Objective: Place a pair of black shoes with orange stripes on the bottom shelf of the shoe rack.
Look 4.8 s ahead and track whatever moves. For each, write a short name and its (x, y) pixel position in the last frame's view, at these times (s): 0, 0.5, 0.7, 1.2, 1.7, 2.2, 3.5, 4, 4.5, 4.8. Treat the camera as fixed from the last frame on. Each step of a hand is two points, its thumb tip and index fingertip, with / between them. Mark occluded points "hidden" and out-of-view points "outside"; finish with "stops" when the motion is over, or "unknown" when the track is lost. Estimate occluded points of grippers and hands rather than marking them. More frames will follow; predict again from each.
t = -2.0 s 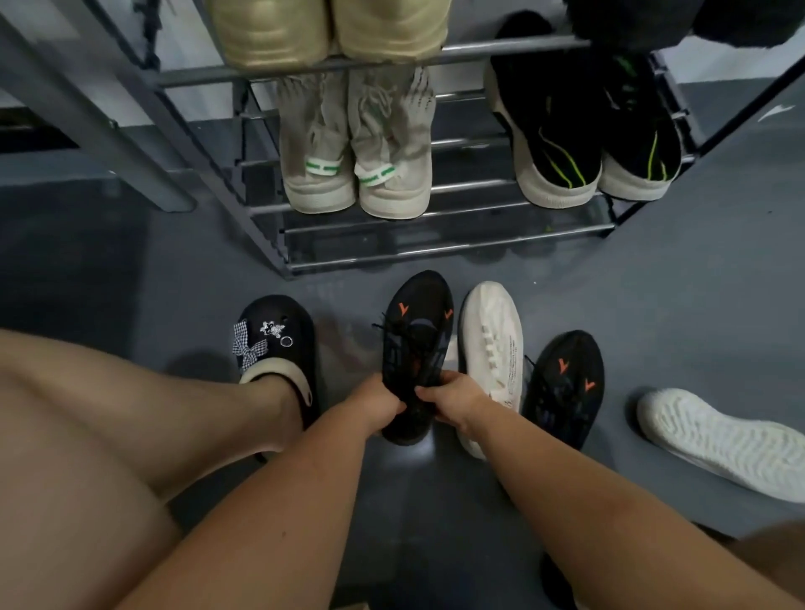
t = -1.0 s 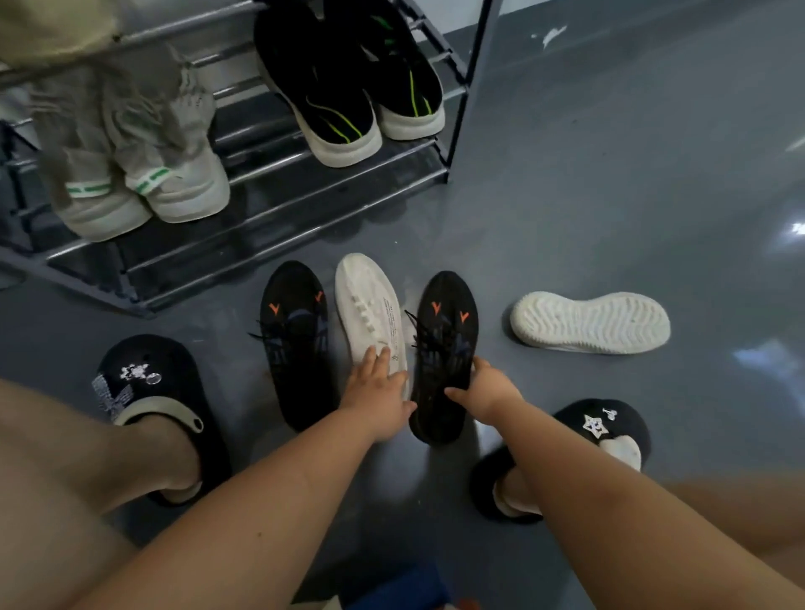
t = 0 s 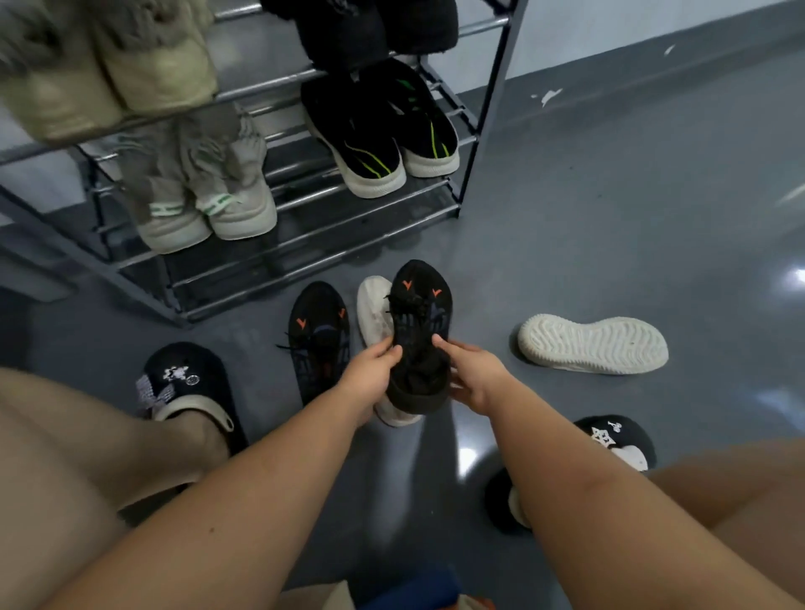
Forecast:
black shoe with orange marks: (320, 345) (320, 345) (320, 345) (319, 359) (315, 359) (255, 359) (240, 308) (224, 287) stops
black shoe with orange marks: (419, 335) (339, 346) (347, 337) (366, 342) (366, 338) (326, 325) (297, 289) (285, 276) (279, 276) (276, 274)
left hand: (402, 349)/(405, 334) (316, 365)/(320, 348) (311, 357)/(312, 347) (324, 380)/(317, 385) (298, 374)/(304, 384) (225, 375)/(242, 389) (206, 317)/(224, 331) (206, 284)/(208, 295) (239, 308)/(188, 294) (234, 298)/(189, 284)
right hand: (431, 339)/(429, 346) (332, 368)/(350, 352) (345, 360)/(365, 341) (364, 368)/(387, 352) (372, 356)/(385, 345) (328, 346)/(335, 344) (296, 282)/(302, 281) (284, 252)/(285, 259) (274, 315)/(286, 256) (270, 297)/(282, 263)

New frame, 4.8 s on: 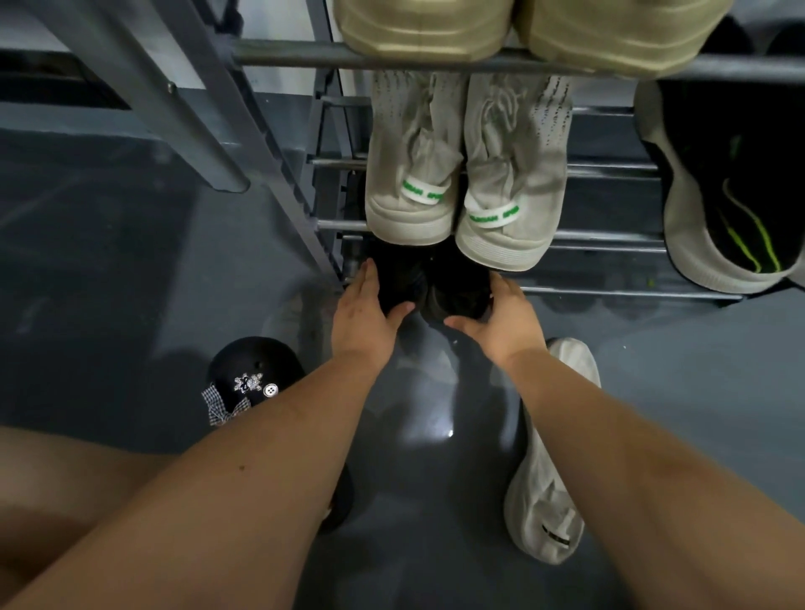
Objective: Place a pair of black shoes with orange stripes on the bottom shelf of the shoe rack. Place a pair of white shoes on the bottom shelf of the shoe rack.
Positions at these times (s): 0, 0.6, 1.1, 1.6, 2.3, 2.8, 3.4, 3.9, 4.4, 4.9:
black shoe with orange marks: (460, 279) (461, 262) stops
white sneaker: outside outside outside outside outside outside outside (790, 549) (694, 605) outside
left hand: (409, 297)/(366, 252) (416, 296)/(373, 249) (558, 388)/(567, 331) outside outside outside (795, 545)/(773, 537) (723, 458)/(718, 452) (595, 403)/(577, 354) unknown
right hand: (449, 315)/(478, 274) (462, 319)/(499, 262) (620, 412)/(660, 297) outside outside outside outside (761, 473)/(755, 460) (639, 446)/(638, 417) outside/(727, 451)

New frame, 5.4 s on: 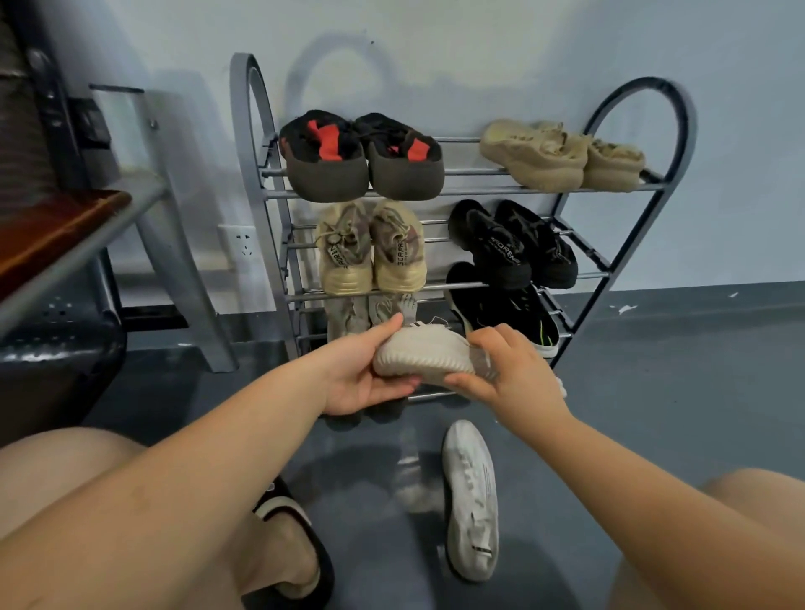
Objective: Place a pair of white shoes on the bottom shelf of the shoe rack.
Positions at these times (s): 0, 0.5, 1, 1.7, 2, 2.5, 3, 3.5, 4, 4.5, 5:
white sneaker: (470, 498) (470, 498) (470, 498) (470, 498) (470, 498) (470, 498) (469, 491) (469, 491) (473, 489) (506, 472) (511, 399)
white sneaker: (447, 356) (458, 376) (449, 404) (461, 466) (427, 490) (413, 494) (412, 492) (413, 491) (418, 486) (445, 465) (457, 400)
left hand: (409, 319)/(419, 350) (438, 358)/(444, 364) (442, 393)/(451, 408) (447, 470)/(454, 474) (417, 489)/(422, 496) (402, 485)/(407, 493) (422, 504)/(406, 503) (435, 534)/(410, 511) (430, 515)/(426, 502) (453, 496)/(448, 489) (465, 417)/(456, 412)
right hand: (445, 375)/(466, 348) (470, 349)/(454, 387) (466, 415)/(443, 414) (469, 470)/(464, 470) (442, 488)/(442, 494) (429, 485)/(428, 486) (469, 490)/(485, 483) (455, 531)/(479, 534) (477, 522)/(484, 526) (518, 507)/(519, 511) (521, 417)/(525, 419)

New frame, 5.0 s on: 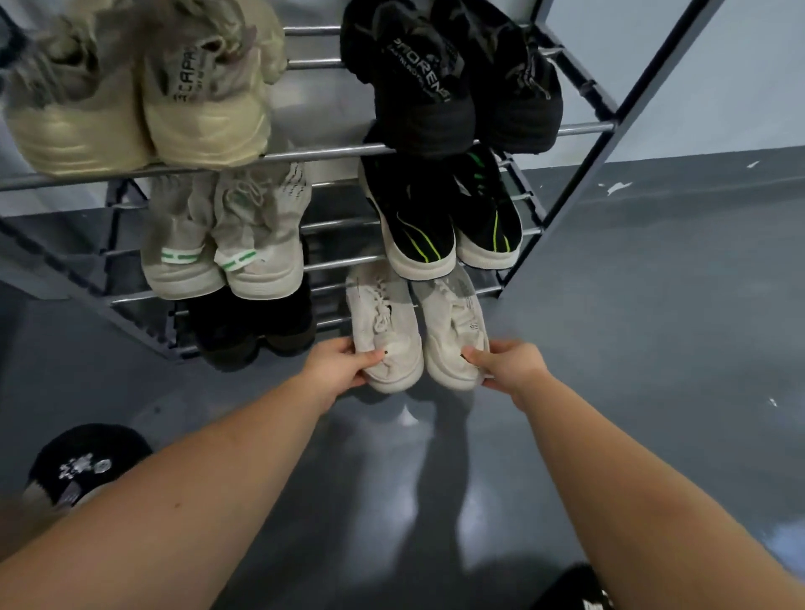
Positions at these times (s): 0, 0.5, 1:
white sneaker: (384, 325) (403, 307) (412, 311)
left hand: (382, 356)/(375, 346) (395, 303)/(383, 296) (410, 297)/(390, 299)
right hand: (460, 351)/(468, 350) (461, 299)/(467, 296) (468, 292)/(476, 291)

